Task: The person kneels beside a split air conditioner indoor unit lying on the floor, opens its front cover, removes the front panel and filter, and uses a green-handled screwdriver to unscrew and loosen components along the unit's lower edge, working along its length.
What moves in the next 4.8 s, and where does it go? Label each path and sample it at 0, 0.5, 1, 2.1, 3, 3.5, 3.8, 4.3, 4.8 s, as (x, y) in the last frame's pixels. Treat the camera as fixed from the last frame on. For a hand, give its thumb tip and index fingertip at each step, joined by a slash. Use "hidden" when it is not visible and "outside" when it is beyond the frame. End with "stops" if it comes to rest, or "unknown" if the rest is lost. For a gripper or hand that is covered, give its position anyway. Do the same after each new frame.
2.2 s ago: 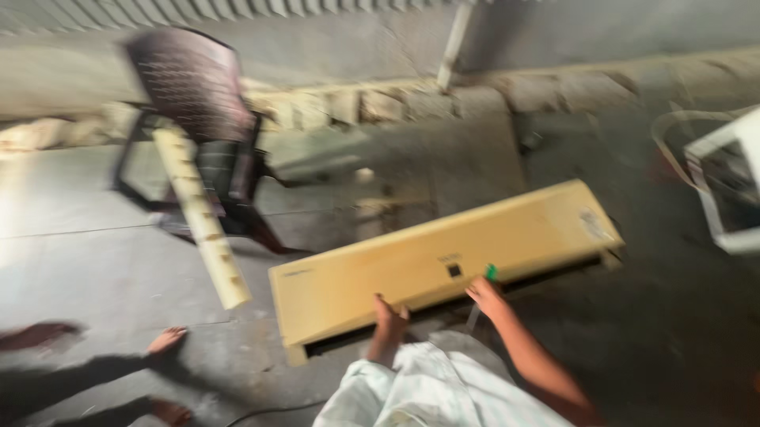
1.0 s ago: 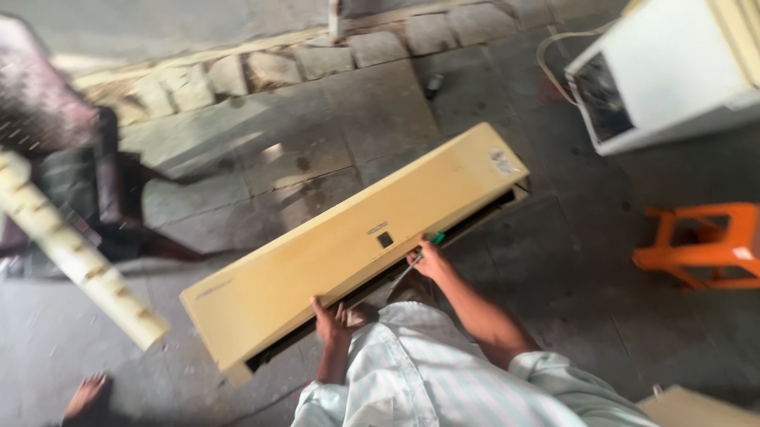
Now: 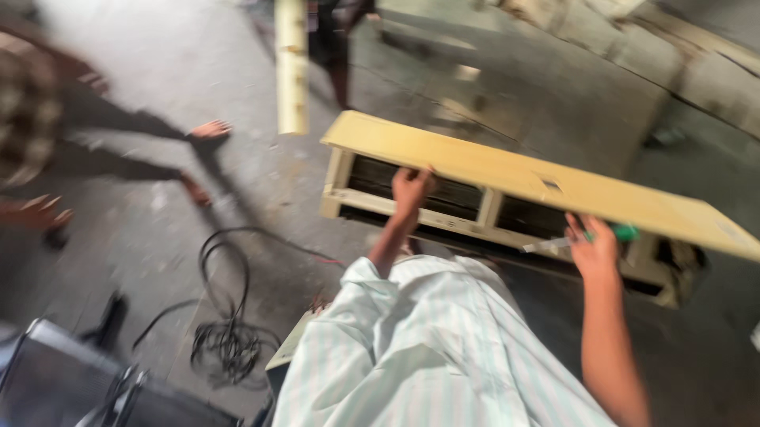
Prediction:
green-handled screwdriver: (582, 238) (597, 262) (607, 323) (575, 247) (358, 236) (335, 228) stops
yellowed air conditioner front cover: (540, 180) (537, 146) (524, 152) (534, 155) stops
left hand: (437, 148)/(431, 157) (470, 72)/(450, 81) (484, 106)/(479, 119) (439, 317)/(426, 323) (336, 211)/(322, 189) (333, 209)/(320, 180) (332, 209)/(321, 181) (326, 220)/(320, 196) (327, 217)/(327, 188)
right hand: (589, 192)/(584, 182) (601, 223)/(604, 212) (625, 282)/(615, 283) (557, 228)/(551, 232) (352, 235)/(357, 222) (323, 225)/(329, 213) (323, 227)/(329, 216) (323, 224)/(332, 216) (329, 223)/(338, 221)

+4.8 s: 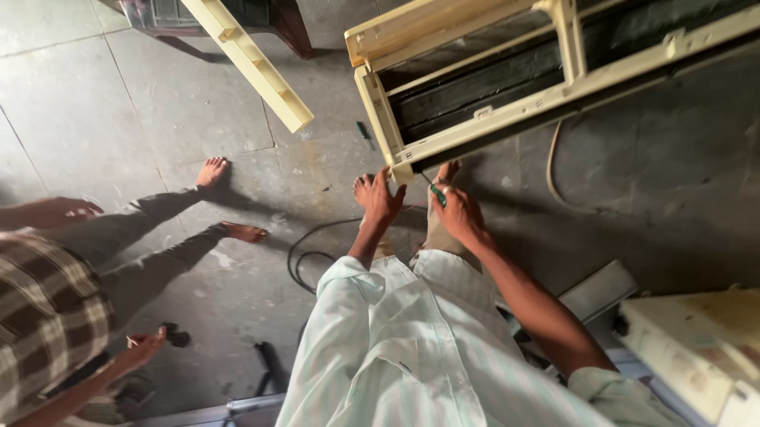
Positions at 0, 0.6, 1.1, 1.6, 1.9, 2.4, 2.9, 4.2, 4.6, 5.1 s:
green-handled screwdriver: (433, 189) (435, 181) (449, 165) (447, 155) (448, 156) (439, 169) (438, 175) hidden hidden hidden
left hand: (411, 180)/(389, 151) (414, 182)/(417, 150) (405, 172)/(412, 165) (405, 168)/(412, 160) (403, 168)/(412, 161) (399, 170)/(411, 164) (409, 171)/(412, 165) (404, 174)/(410, 160) (397, 172)/(403, 154) (354, 120)/(367, 110)
right hand: (424, 187)/(429, 178) (435, 181)/(440, 182) (462, 157)/(447, 166) (462, 140)/(448, 153) (462, 142)/(448, 156) (450, 166)/(433, 175) (437, 180)/(424, 179) (427, 172)/(418, 180) (431, 177)/(421, 179) (421, 175)/(414, 180)

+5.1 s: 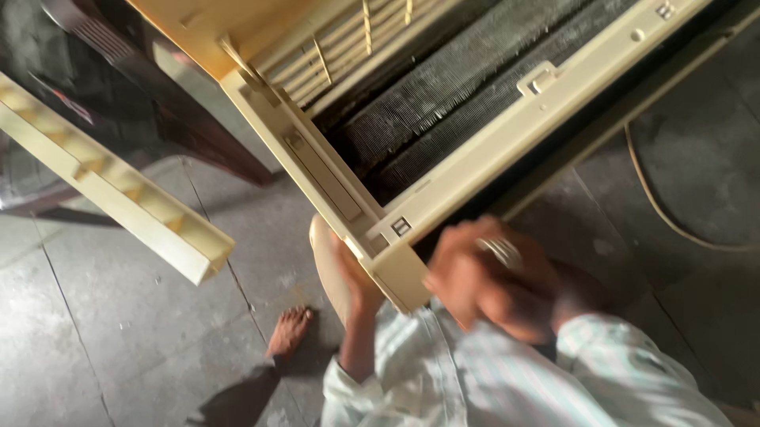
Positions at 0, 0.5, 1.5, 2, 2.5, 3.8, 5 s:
green-handled screwdriver: hidden hidden (456, 239) (478, 246) (506, 256) hidden (428, 255)
left hand: (326, 233)/(348, 212) (345, 233)/(362, 215) (440, 247)/(390, 230) (441, 243)/(402, 245) (444, 251)/(406, 244) (445, 259)/(407, 255) (439, 250)/(375, 253)
right hand: (498, 298)/(478, 315) (507, 286)/(508, 306) (464, 188)/(441, 217) (501, 233)/(509, 252) (508, 275)/(461, 290) (571, 313)/(559, 316) (442, 245)/(408, 246)

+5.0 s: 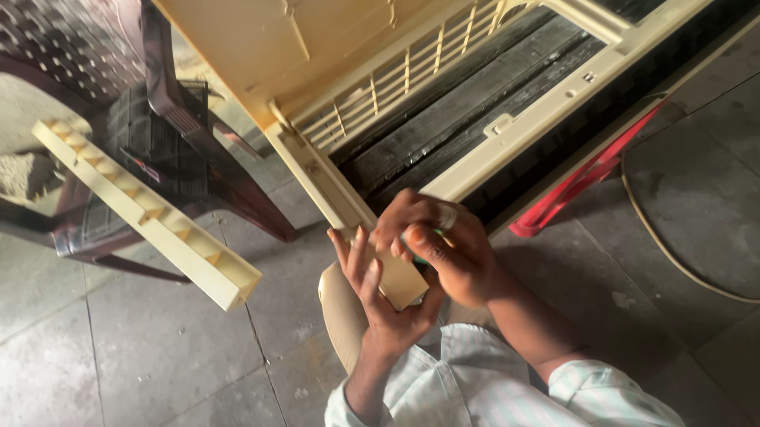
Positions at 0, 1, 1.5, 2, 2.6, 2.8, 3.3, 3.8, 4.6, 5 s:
green-handled screwdriver: (416, 255) (459, 283) (453, 269) (448, 254) (447, 232) (446, 242) (474, 216) (461, 207) (456, 226) (458, 245)
left hand: (437, 273)/(375, 261) (432, 270)/(384, 256) (432, 265)/(384, 248) (426, 268)/(383, 248) (437, 267)/(388, 250) (441, 265)/(394, 245) (450, 278)/(434, 247) (440, 257)/(431, 241) (448, 257)/(431, 244) (448, 266)/(438, 250)
right hand: (423, 241)/(402, 252) (476, 261)/(453, 288) (446, 230)/(455, 253) (476, 198)/(494, 221) (460, 223)/(439, 245) (465, 246)/(445, 230) (499, 197)/(469, 194) (437, 207)/(437, 185) (442, 244)/(458, 195) (438, 273)/(455, 226)

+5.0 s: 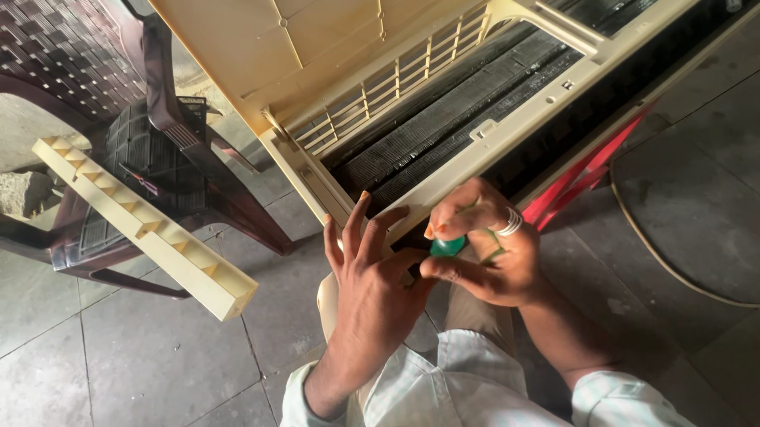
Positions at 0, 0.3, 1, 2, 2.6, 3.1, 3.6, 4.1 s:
left hand: (438, 269)/(428, 255) (435, 271)/(426, 257) (426, 284)/(429, 254) (426, 279)/(429, 227) (432, 281)/(432, 236) (435, 290)/(435, 236) (420, 275)/(435, 242) (419, 273)/(431, 229)
right hand: (428, 274)/(442, 230) (430, 295)/(428, 241) (466, 295)/(452, 272) (472, 305)/(469, 289) (452, 294)/(440, 253) (439, 302)/(431, 260) (451, 320)/(439, 280) (471, 305)/(445, 278)

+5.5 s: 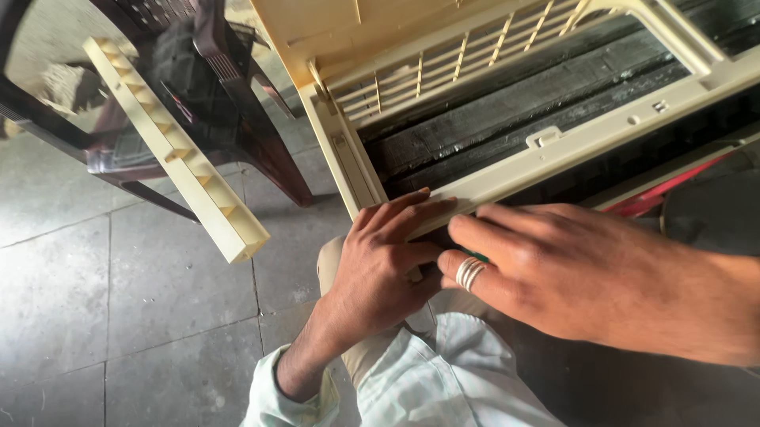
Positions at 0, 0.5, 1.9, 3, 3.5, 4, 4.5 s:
green-handled screwdriver: (475, 255) (488, 252) hidden (479, 231) (483, 262) (485, 262) (481, 254)
left hand: (447, 280)/(453, 251) (459, 279)/(450, 253) (457, 286)/(457, 261) (447, 268)/(451, 241) (435, 267)/(431, 243) (406, 279)/(395, 263) (408, 282)/(394, 270)
right hand: (482, 297)/(453, 255) (482, 312)/(473, 261) (504, 292)/(483, 287) (457, 262)/(452, 219) (489, 295)/(495, 243) (503, 294)/(504, 258) (496, 283)/(492, 256)

